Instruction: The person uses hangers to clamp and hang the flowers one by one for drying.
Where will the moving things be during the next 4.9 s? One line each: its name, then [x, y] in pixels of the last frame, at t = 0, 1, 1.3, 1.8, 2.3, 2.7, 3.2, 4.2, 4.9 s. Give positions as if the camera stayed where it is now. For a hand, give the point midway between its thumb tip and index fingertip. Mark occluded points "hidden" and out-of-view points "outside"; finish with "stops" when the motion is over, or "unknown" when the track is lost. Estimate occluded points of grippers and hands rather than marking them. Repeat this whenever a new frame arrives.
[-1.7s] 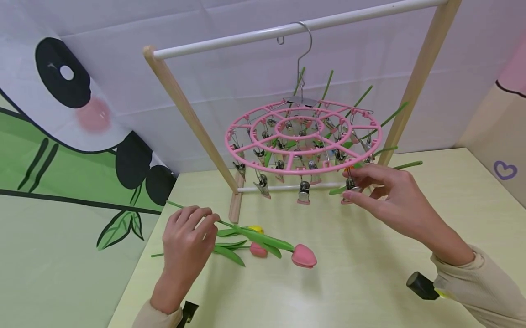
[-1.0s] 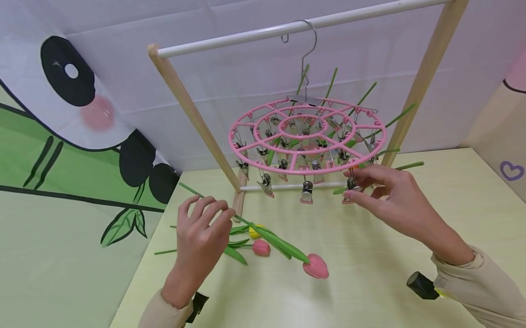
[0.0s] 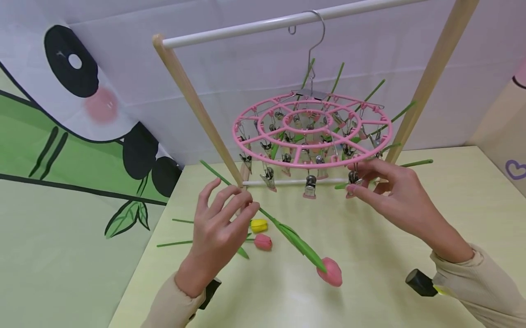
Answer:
pink tulip: [281, 227] [300, 226] [301, 222] [314, 226] [321, 226] [321, 219] [315, 218] [313, 216] [313, 204]
left hand: [249, 204] [275, 203] [282, 201] [299, 206] [310, 209] [292, 203] [298, 201] [295, 194] [293, 187]
right hand: [340, 179] [349, 179] [349, 181] [317, 209] [307, 221] [310, 222] [307, 222] [338, 187] [334, 179]

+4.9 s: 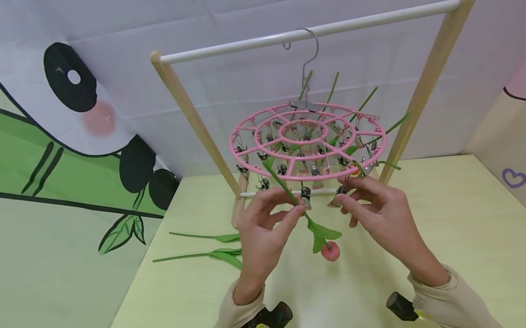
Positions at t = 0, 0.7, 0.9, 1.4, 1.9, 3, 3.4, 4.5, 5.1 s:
pink tulip: [309, 219] [315, 216] [316, 216] [315, 214] [325, 214] [341, 216] [354, 212] [400, 200] [400, 200]
left hand: [289, 201] [291, 196] [294, 192] [297, 191] [308, 190] [313, 193] [295, 214] [206, 245] [183, 256]
right hand: [332, 191] [338, 197] [339, 196] [346, 196] [343, 196] [342, 194] [354, 186] [335, 217] [329, 199]

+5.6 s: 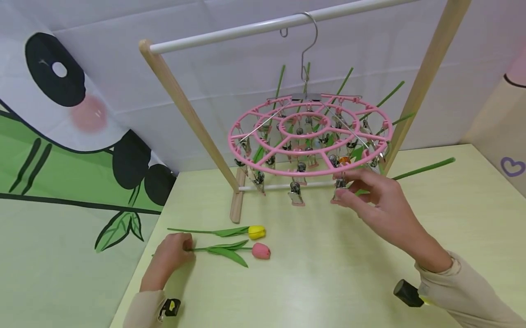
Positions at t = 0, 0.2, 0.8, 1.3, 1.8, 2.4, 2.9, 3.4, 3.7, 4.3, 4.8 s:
pink tulip: [213, 249] [211, 248] [210, 238] [213, 232] [217, 239] [224, 246] [229, 258] [258, 267] [271, 264] [285, 256] [297, 252]
left hand: [182, 251] [179, 248] [175, 234] [176, 223] [184, 218] [197, 211] [215, 211] [246, 211] [256, 211] [272, 211] [285, 215]
right hand: [327, 186] [328, 185] [329, 188] [331, 190] [332, 193] [332, 192] [333, 191] [337, 186] [338, 186] [345, 190] [317, 218]

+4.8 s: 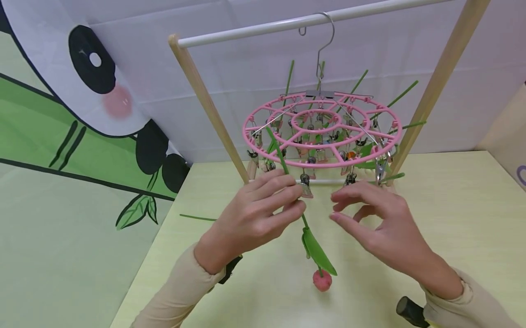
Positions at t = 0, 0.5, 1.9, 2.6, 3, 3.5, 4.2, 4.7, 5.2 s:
pink tulip: [304, 220] [313, 215] [309, 208] [311, 199] [314, 197] [314, 195] [317, 193] [335, 185] [340, 183]
left hand: [293, 204] [298, 204] [297, 191] [296, 189] [297, 186] [296, 183] [301, 179] [321, 175] [323, 180]
right hand: [324, 209] [303, 224] [337, 188] [340, 184] [344, 186] [356, 185] [356, 186] [352, 188] [355, 181]

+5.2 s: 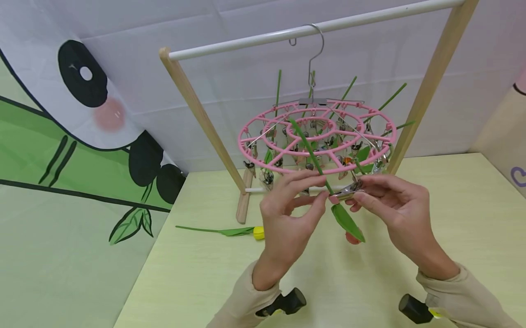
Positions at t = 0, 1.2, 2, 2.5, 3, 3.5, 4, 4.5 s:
pink tulip: [331, 193] [354, 193] [366, 184] stops
left hand: [317, 188] [244, 198] [233, 204] [226, 211] [217, 218] [205, 228] [205, 235] [200, 230]
right hand: [350, 188] [370, 179] [352, 211] [331, 209] [325, 201] [318, 195] [321, 195] [324, 196]

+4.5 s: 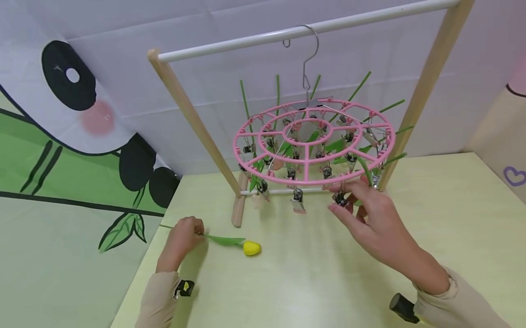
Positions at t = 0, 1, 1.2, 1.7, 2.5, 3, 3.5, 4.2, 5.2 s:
yellow tulip: [215, 239] [204, 229] [205, 232] [204, 240] hidden hidden [240, 266] [271, 255] [283, 238]
left hand: [195, 235] [192, 217] [194, 215] [199, 213] [218, 214] [231, 212] [245, 216] [268, 226] [270, 227]
right hand: [322, 200] [327, 201] [327, 202] [328, 201] [331, 199] [334, 200] [335, 205] [294, 229] [286, 240]

